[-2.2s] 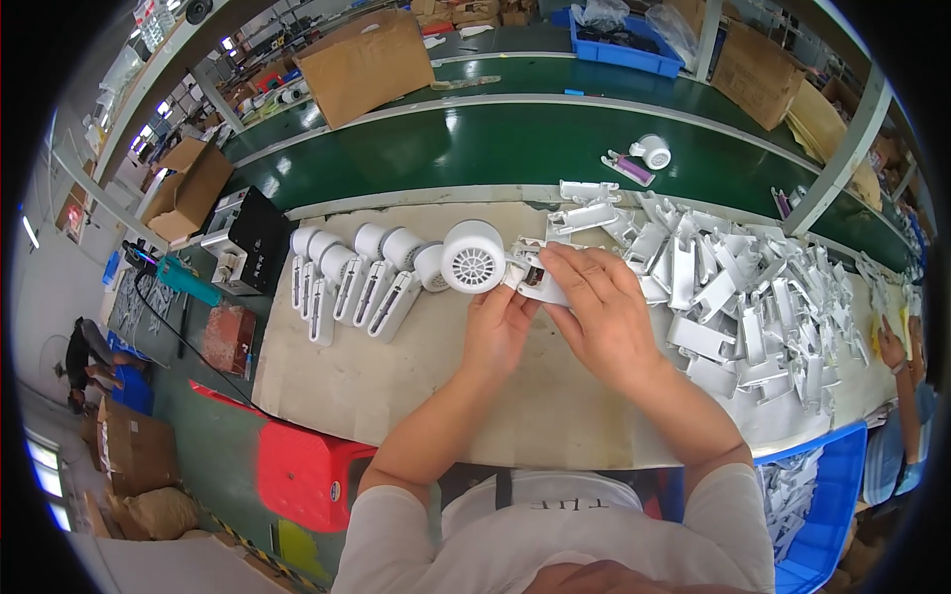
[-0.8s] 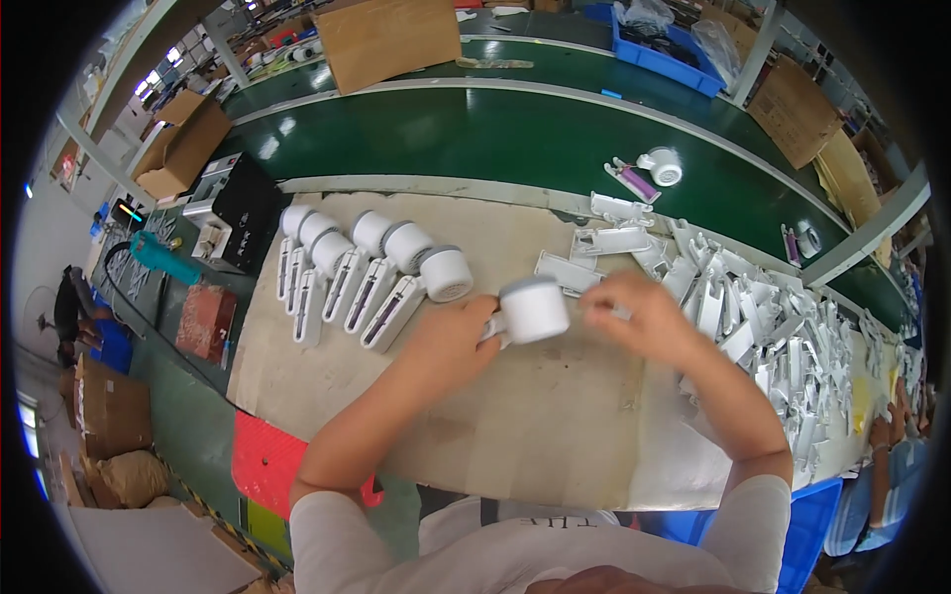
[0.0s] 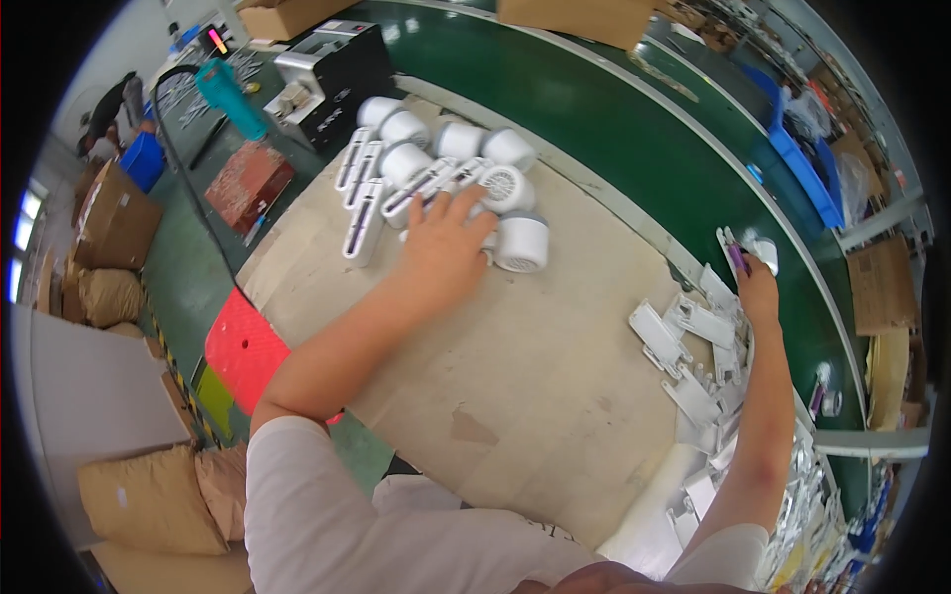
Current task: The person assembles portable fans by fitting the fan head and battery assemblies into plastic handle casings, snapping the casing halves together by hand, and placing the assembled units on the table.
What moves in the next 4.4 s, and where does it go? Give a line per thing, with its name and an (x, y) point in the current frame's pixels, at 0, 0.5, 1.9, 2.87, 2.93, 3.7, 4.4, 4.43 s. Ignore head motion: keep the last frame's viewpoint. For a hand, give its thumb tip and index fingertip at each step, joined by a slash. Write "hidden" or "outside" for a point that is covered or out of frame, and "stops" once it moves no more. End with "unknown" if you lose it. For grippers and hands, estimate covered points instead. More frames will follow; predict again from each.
white portable fan with purple battery: (498, 242) (466, 230) stops
white portable fan with purple battery: (747, 255) (702, 253) (658, 453) (653, 428) (651, 422) (664, 376) (616, 385) (617, 385)
white plastic handle casing half: hidden hidden (685, 534) (685, 534) (685, 518) (685, 454) (653, 448) (648, 446)
left hand: (473, 256)/(486, 224) (638, 295)/(653, 262) (617, 447)/(621, 429) (645, 427)/(656, 422) (649, 420)/(660, 416) (650, 389)/(667, 365) (637, 415)/(641, 356) (639, 422)/(641, 354)
right hand: (741, 268)/(745, 255) (725, 297)/(726, 270) (680, 484)/(695, 458) (675, 535)/(702, 506) (666, 537)/(690, 513) (659, 457)/(714, 421) (642, 446)/(696, 409) (643, 448)/(691, 405)

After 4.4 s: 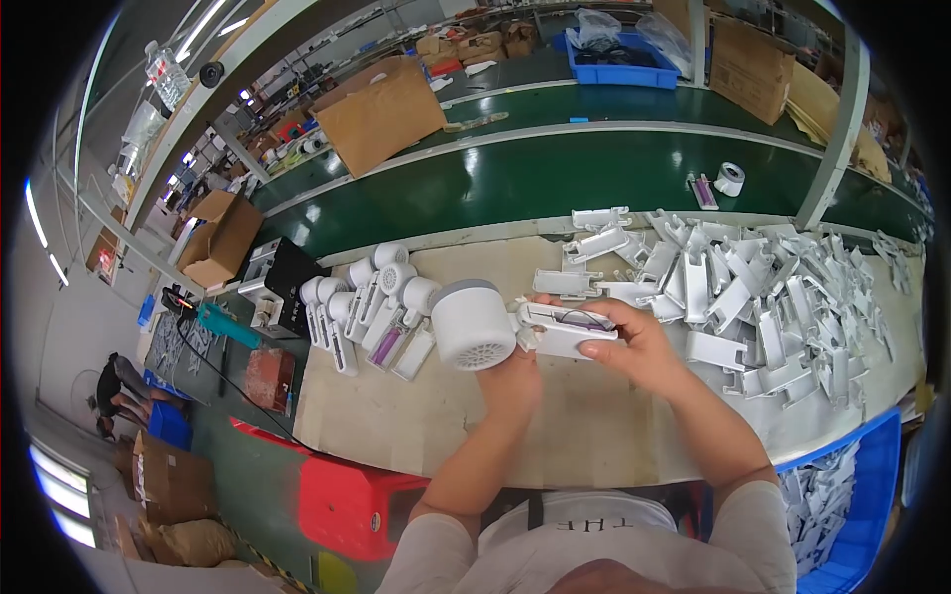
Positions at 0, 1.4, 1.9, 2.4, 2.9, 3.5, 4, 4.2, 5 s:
white portable fan with purple battery: (513, 322) (433, 309) (425, 319) stops
white portable fan with purple battery: (716, 186) (696, 180) (558, 244) (561, 342) (598, 335) (593, 339) (508, 298) (501, 299) (539, 302)
white plastic handle casing half: (569, 340) (414, 341) stops
white plastic handle casing half: (562, 282) (562, 282) (562, 282) (562, 282) (562, 282) (562, 282) (563, 282) (568, 296) (593, 378)
left hand: (535, 328)/(510, 294) (499, 329)/(491, 286) (536, 265)/(555, 250) (538, 303)/(566, 310) (582, 362)/(580, 345) (587, 380)/(582, 357) (523, 294)/(539, 282) (511, 297)/(529, 287) (554, 317)/(561, 296)
right hand: (578, 347)/(582, 293) (672, 194)/(690, 179) (587, 276)/(596, 198) (603, 371)/(600, 285) (659, 322)/(630, 296) (637, 360)/(590, 321) (561, 294)/(551, 265) (555, 293)/(537, 267) (592, 335)/(579, 317)

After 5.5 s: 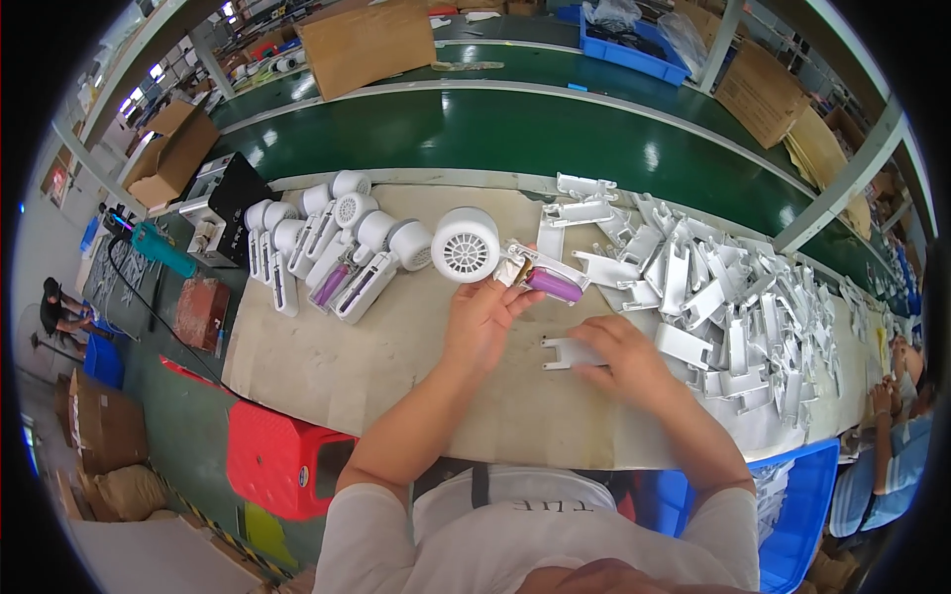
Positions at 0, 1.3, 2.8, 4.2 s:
white portable fan with purple battery: (505, 260) (519, 289) (449, 312) (461, 268)
white plastic handle casing half: (574, 353) (560, 332) (567, 344) (610, 251)
left hand: (501, 268)/(512, 243) (532, 311)/(528, 267) (428, 323)/(450, 268) (697, 449)/(672, 404)
right hand: (585, 362)/(581, 329) (556, 357)/(560, 300) (533, 363)/(562, 338) (499, 365)/(494, 360)

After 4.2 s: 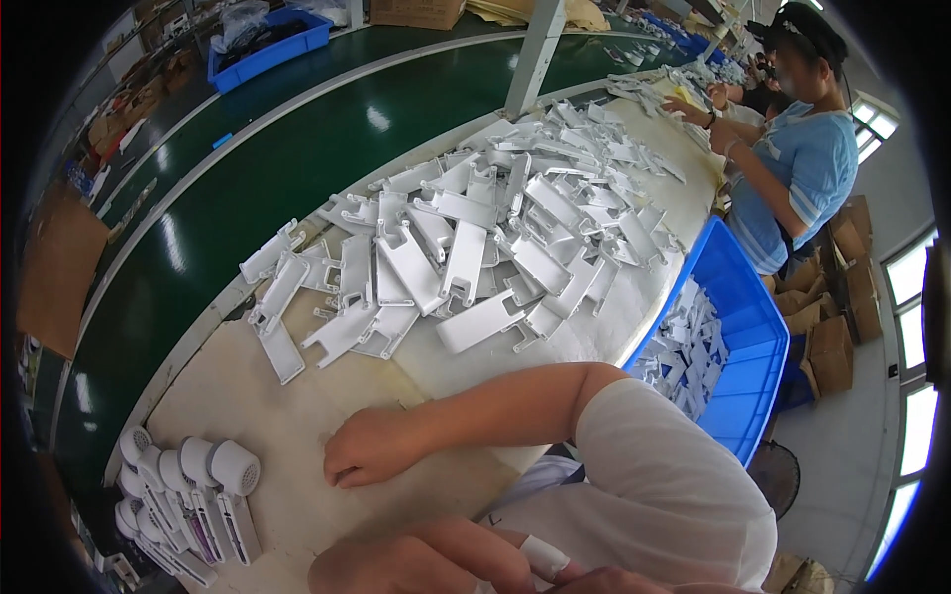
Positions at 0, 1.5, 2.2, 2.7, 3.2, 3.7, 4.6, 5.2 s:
left hand: outside/(458, 579) outside outside outside outside outside outside/(292, 588) outside

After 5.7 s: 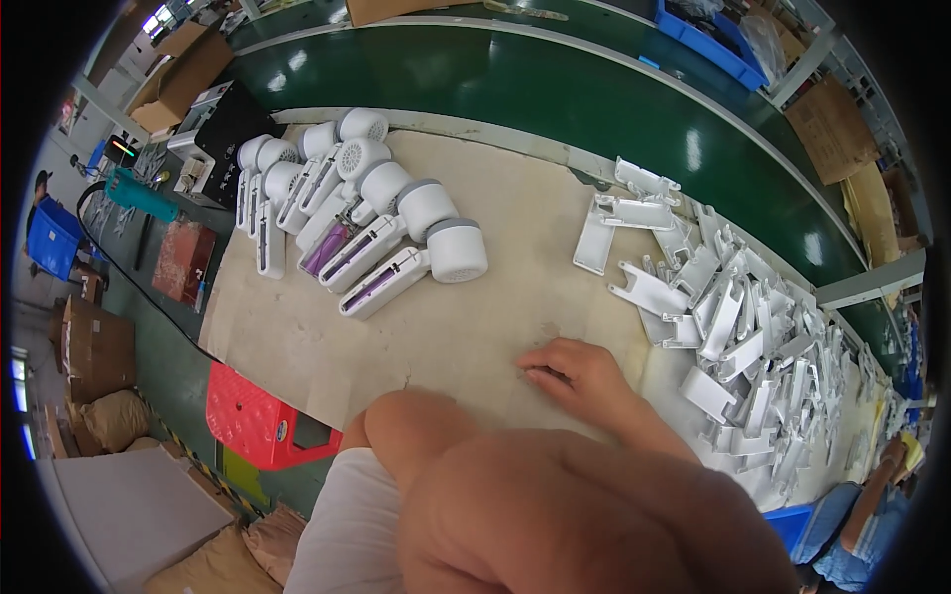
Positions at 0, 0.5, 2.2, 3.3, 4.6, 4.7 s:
white portable fan with purple battery: (358, 215) (358, 215) (358, 215) (358, 215) (384, 193) (384, 194)

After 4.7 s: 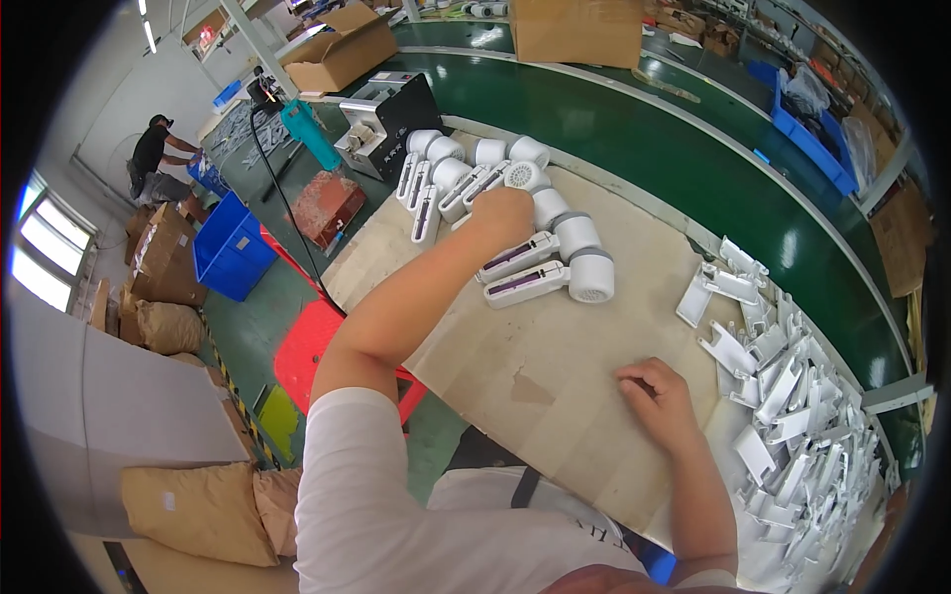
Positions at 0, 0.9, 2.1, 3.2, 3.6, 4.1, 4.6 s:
white portable fan with purple battery: (535, 214) (660, 287) (638, 295) (650, 302) (645, 302) (650, 309) (649, 310)
left hand: (523, 224)/(513, 216) (652, 290)/(657, 275) (630, 285)/(649, 281) (652, 312)/(665, 295) (651, 313)/(665, 293) (654, 321)/(670, 308) (653, 319)/(669, 309)
right hand: (628, 385)/(624, 375) (658, 366)/(703, 313) (708, 330)/(668, 319) (669, 358)/(684, 333) (670, 357)/(681, 333) (667, 360)/(674, 339) (669, 363)/(671, 347)

